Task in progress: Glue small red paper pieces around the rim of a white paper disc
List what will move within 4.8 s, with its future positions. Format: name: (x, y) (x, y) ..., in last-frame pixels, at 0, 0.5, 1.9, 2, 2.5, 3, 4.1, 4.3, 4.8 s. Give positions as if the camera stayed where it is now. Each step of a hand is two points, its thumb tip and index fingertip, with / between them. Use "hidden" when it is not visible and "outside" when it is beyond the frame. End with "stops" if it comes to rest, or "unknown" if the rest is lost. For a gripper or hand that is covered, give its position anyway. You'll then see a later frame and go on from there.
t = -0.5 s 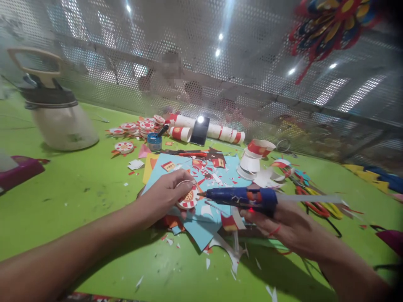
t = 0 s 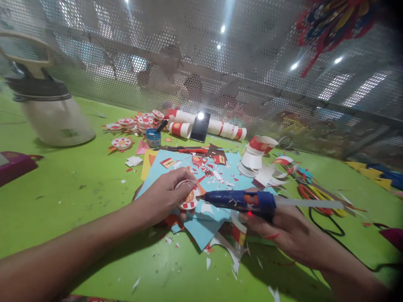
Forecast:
red and white paper disc: (188, 195) (188, 196) (186, 194) (186, 192) (189, 197) (194, 208) (193, 205) stops
blue hot glue gun: (244, 202) (244, 203) (260, 202) (255, 189) (249, 202) (253, 203) stops
left hand: (200, 183)/(194, 189) (202, 184)/(195, 190) (200, 182)/(193, 186) (200, 181)/(193, 185) (204, 183)/(196, 187) (209, 193)/(201, 199) (208, 196)/(199, 196) stops
right hand: (244, 215)/(245, 225) (243, 214)/(246, 225) (267, 217)/(249, 195) (263, 199)/(252, 181) (265, 202)/(251, 190) (204, 195)/(203, 198) (208, 205)/(203, 212) (208, 206)/(202, 211) (211, 205)/(201, 208)

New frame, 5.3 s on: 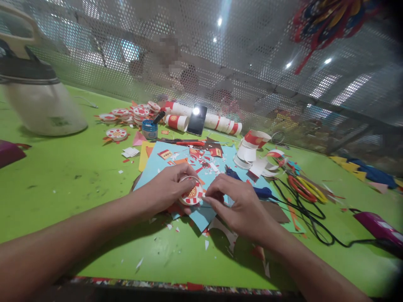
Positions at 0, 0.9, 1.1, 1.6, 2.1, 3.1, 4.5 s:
left hand: (206, 181)/(198, 185) (206, 187)/(201, 190) (206, 187)/(201, 191) (206, 190)/(201, 193) (206, 188)/(201, 192) (207, 188)/(202, 191) (211, 182)/(201, 193)
right hand: (206, 196)/(208, 204) (206, 199)/(204, 205) (206, 200)/(203, 205) (205, 200)/(202, 205) (204, 195)/(209, 207) (202, 200)/(212, 214) (206, 199)/(217, 213)

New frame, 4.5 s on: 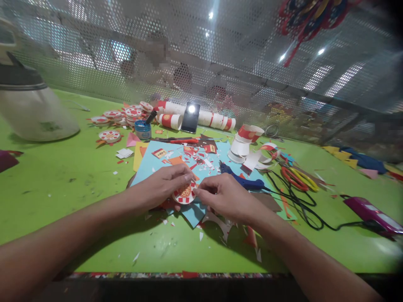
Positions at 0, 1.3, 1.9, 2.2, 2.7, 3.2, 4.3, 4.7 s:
left hand: (201, 177)/(193, 188) (195, 171)/(192, 182) (196, 174)/(192, 185) (198, 179)/(193, 186) (197, 175)/(192, 185) (192, 169)/(194, 179) (196, 171)/(197, 179) (195, 172)/(198, 180)
right hand: (198, 193)/(209, 205) (197, 191)/(195, 196) (202, 193)/(195, 198) (198, 192)/(196, 199) (199, 191)/(194, 200) (206, 179)/(202, 186) (199, 191)/(209, 206) (196, 192)/(207, 208)

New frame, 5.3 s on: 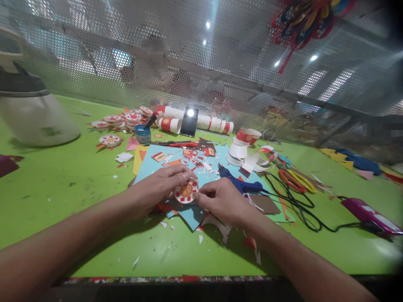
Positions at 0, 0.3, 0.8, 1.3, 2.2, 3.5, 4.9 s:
red and white paper disc: (186, 190) (185, 190) (185, 190) (185, 191) (182, 182) (179, 159) (173, 156)
left hand: (196, 175)/(197, 183) (198, 184)/(196, 182) (193, 193)/(196, 184) (193, 195)/(195, 185) (184, 171)/(193, 171) (186, 173)/(185, 151) (174, 146)/(174, 153)
right hand: (196, 196)/(206, 213) (196, 197)/(205, 212) (194, 193)/(203, 212) (194, 196)/(203, 213) (194, 187)/(200, 204) (217, 159)/(215, 162) (191, 159)/(189, 155)

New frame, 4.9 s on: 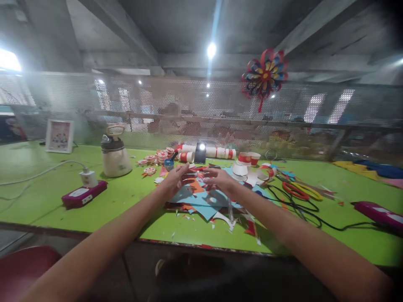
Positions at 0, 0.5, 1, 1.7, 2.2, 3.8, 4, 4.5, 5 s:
red and white paper disc: (191, 170) (173, 158) (181, 165) (203, 163) (197, 166) (185, 163) (182, 161) (188, 161) (190, 164)
scissors with red and yellow handles: (299, 190) (299, 190) (299, 190) (299, 190) (299, 190) (299, 190) (299, 190) (299, 190) (292, 187)
left hand: (191, 164)/(191, 169) (173, 156)/(175, 156) (180, 161)/(182, 159) (200, 160)/(204, 162) (194, 164)/(200, 168) (181, 157)/(187, 160) (179, 158)/(182, 163) (184, 159)/(184, 162) (190, 161)/(188, 161)
right hand: (202, 173)/(201, 172) (195, 176)/(195, 175) (207, 170)/(208, 167) (212, 173)/(212, 170) (237, 156)/(236, 155) (274, 157)/(272, 158) (273, 155)/(272, 156) (290, 182)/(289, 179) (294, 181)/(295, 179)

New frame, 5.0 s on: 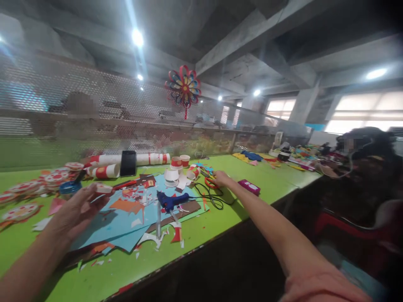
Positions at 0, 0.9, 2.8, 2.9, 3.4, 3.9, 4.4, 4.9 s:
red and white paper disc: (103, 190) (103, 190) (89, 181) (89, 181) (99, 181) (104, 186) (108, 183) (98, 180)
scissors with red and yellow handles: (212, 182) (225, 169) hidden (154, 201) (145, 201) (143, 201) (147, 201) (147, 203)
left hand: (103, 186)/(100, 187) (96, 187)/(100, 180) (74, 187)/(85, 168) (73, 186)/(85, 168) (87, 184)/(96, 170) (97, 186)/(101, 181) (100, 182)/(102, 183) (88, 177)/(101, 178)
right hand: (212, 178)/(213, 176) (218, 163)/(219, 163) unknown

